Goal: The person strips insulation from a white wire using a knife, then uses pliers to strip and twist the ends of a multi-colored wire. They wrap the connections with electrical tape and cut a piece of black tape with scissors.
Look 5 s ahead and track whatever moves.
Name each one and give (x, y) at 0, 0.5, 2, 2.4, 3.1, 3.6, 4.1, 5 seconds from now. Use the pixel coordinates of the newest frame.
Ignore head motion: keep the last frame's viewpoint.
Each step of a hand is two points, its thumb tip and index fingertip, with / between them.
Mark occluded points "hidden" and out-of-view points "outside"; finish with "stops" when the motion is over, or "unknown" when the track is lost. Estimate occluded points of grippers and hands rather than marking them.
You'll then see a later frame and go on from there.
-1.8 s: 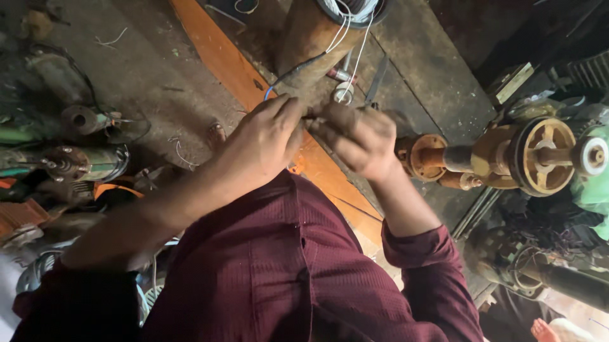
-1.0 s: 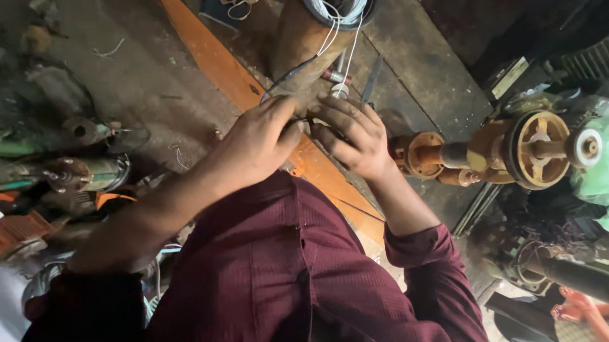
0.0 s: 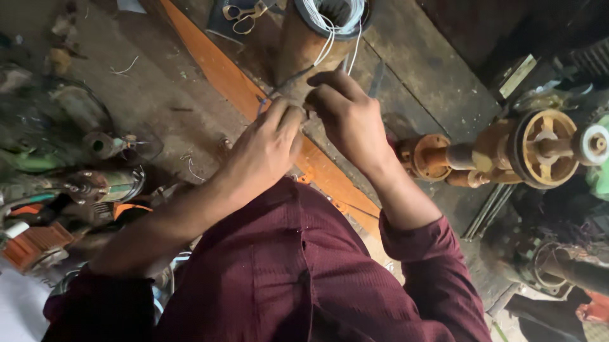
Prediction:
spliced white and multi-colored wires: (306, 112) (305, 122) (308, 110) (302, 124) (302, 120) (306, 131) (286, 123) (282, 135)
black electrical tape roll: hidden hidden hidden hidden hidden (367, 130) (367, 130) (294, 166)
left hand: (299, 135)/(299, 117) (303, 129)/(303, 122) (302, 128)/(302, 115) (300, 128)/(302, 122) (306, 124)/(301, 117) (315, 124)/(304, 126) (278, 131)/(279, 122) (282, 164)/(281, 153)
right hand: (320, 106)/(315, 102) (323, 135)/(319, 121) (317, 109)/(313, 95) (320, 131)/(313, 120) (321, 126)/(333, 112) (313, 144)/(314, 144) (366, 139)/(365, 127) (292, 183)/(297, 178)

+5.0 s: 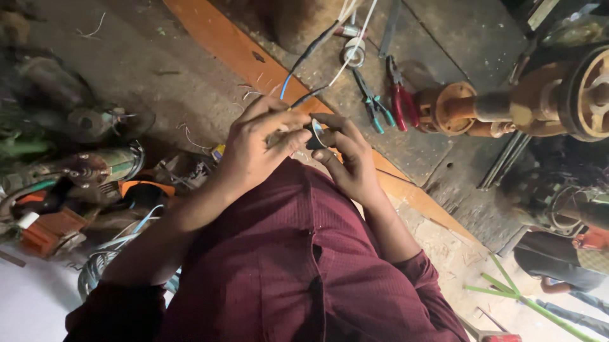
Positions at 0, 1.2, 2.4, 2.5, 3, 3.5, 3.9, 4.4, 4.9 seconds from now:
spliced white and multi-colored wires: (299, 101) (307, 104) (316, 99) (305, 101) (318, 92) (289, 97) (281, 81) (281, 88) (291, 89)
black electrical tape roll: (315, 135) (332, 127) (303, 84) (315, 97) (293, 76) (285, 76) (278, 77) (282, 74) (285, 72)
left hand: (302, 134)/(299, 121) (289, 119)/(290, 107) (297, 107)/(292, 95) (295, 110)/(292, 99) (302, 97)/(289, 98) (281, 106)/(276, 99) (267, 88)/(261, 92) (261, 102)/(259, 93) (271, 90)/(264, 89)
right hand: (313, 153)/(317, 147) (348, 138)/(333, 124) (305, 122)/(326, 86) (323, 118)/(323, 98) (323, 121)/(340, 103) (280, 144)/(287, 121) (288, 124)/(304, 104) (279, 132)/(296, 105) (288, 114)/(298, 88)

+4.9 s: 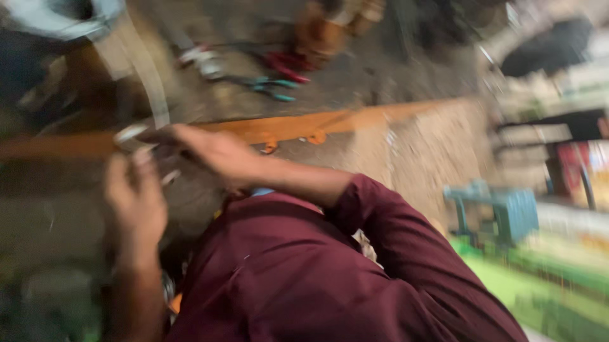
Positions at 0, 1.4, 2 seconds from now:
spliced white and multi-colored wires: (162, 141) (149, 130) (150, 129)
black electrical tape roll: (133, 137) (182, 131) (170, 122)
left hand: (144, 158)/(145, 160) (146, 141)/(139, 136) (149, 137)/(141, 137)
right hand: (175, 161)/(161, 136) (180, 106)/(186, 95) (183, 115)/(181, 98)

